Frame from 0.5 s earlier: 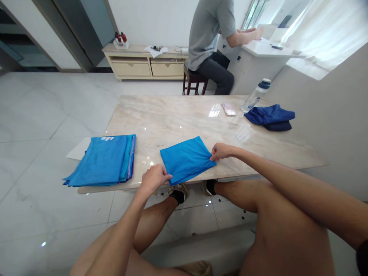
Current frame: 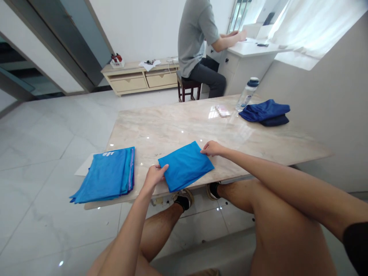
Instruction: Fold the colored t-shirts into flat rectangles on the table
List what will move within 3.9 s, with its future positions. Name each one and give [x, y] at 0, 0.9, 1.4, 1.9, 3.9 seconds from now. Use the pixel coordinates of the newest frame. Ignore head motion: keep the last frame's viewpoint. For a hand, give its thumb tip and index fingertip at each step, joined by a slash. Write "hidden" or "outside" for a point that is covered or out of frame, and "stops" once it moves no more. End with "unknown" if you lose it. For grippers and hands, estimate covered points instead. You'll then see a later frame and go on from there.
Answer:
bright blue t-shirt: [186, 166] [175, 185] [34, 195] [99, 177] [84, 216]
left hand: [172, 165]/[167, 167] [161, 164]/[150, 164] [20, 172]/[6, 176] [85, 198]/[77, 205] [215, 274]/[206, 239]
right hand: [199, 153]/[203, 155] [202, 148]/[200, 149] [199, 151]/[198, 154] [195, 153]/[197, 157] [268, 265]/[261, 268]

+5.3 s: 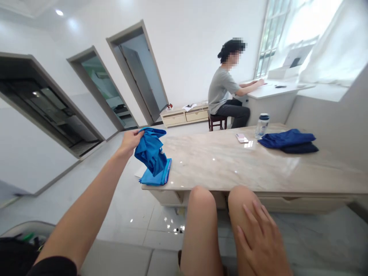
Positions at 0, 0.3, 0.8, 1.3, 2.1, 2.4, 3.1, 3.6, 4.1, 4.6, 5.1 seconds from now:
bright blue t-shirt: [151, 150] [205, 152] [215, 146] [210, 145] [197, 131] [198, 144] [196, 147] [220, 151] [195, 174] [209, 159] [223, 182]
left hand: [148, 129]/[145, 133] [203, 122]/[197, 127] [171, 124]/[170, 129] [162, 124]/[162, 131] [127, 86]/[133, 90] [139, 113]/[142, 111] [221, 177]/[226, 177] [202, 98]/[199, 108] [190, 124]/[190, 126] [173, 128]/[172, 131] [226, 147]/[219, 138]
right hand: [240, 225]/[241, 206] [215, 158]/[214, 151] [278, 126]/[262, 121] [267, 112]/[255, 107] [333, 20]/[317, 42] [274, 54]/[275, 71] unknown

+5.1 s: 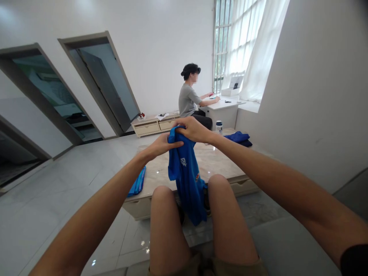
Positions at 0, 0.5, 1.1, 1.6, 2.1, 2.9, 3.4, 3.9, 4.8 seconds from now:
bright blue t-shirt: [187, 170] [174, 168] [167, 169] [180, 161] [184, 155] [184, 178] [187, 173] [190, 177] [186, 170]
left hand: [186, 144]/[184, 139] [164, 120]/[164, 121] [123, 128]/[121, 132] [118, 137]/[118, 141] [122, 134]/[123, 138] [136, 179]/[139, 177] [152, 161]/[151, 163] [161, 151]/[158, 154] [171, 175]/[168, 170]

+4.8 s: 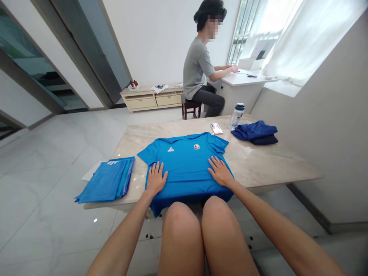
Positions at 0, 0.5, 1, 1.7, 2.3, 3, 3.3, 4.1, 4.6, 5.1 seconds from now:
bright blue t-shirt: [187, 166] [187, 172] [190, 176] [185, 171] [189, 173] [190, 174] [189, 172] [189, 176] [188, 172] [186, 167]
left hand: [166, 173]/[163, 164] [166, 175]/[165, 170] [171, 148]/[170, 142] [158, 175]/[156, 167] [145, 165]/[141, 167] unknown
right hand: [209, 170]/[208, 160] [211, 170]/[209, 165] [195, 145]/[196, 139] [214, 174]/[213, 165] [230, 150]/[238, 154] [227, 148]/[231, 148] [223, 142]/[223, 142] [209, 144]/[212, 140] [204, 128]/[206, 126] [215, 139]/[216, 137]

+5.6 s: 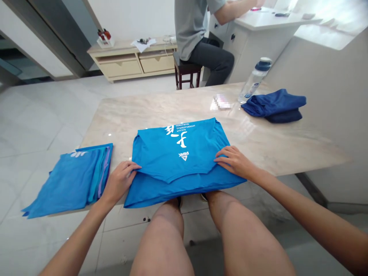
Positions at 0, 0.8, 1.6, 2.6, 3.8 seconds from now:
left hand: [137, 171]/[141, 170] [139, 180]/[139, 177] [160, 158]/[155, 148] [154, 154]/[150, 145] [154, 138]/[154, 131]
right hand: [218, 162]/[213, 162] [225, 159]/[224, 161] [223, 148]/[225, 152] [213, 147]/[217, 134] [203, 140]/[204, 130]

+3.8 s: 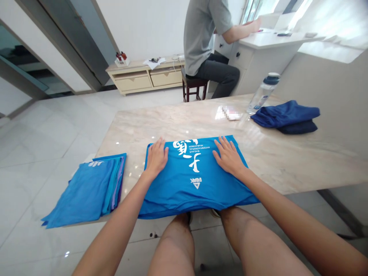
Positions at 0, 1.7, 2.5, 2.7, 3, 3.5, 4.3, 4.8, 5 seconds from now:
bright blue t-shirt: [194, 175] [198, 177] [186, 177] [189, 180] [179, 180] [172, 184] [170, 181] [169, 178] [169, 178]
left hand: [166, 148]/[166, 141] [268, 190]/[250, 184] [260, 186]/[255, 183] [253, 186]/[251, 187] [205, 186]/[201, 186] [181, 189]/[175, 188] [153, 197]/[153, 204] [150, 194]/[149, 197] [148, 195]/[148, 195]
right hand: [215, 151]/[215, 141] [324, 275]/[313, 253] [242, 151]/[247, 158] [231, 148]/[238, 150] [212, 146]/[215, 146] [177, 149]/[179, 149] [158, 145]/[159, 147] [174, 197]/[180, 188] [187, 218]/[185, 211]

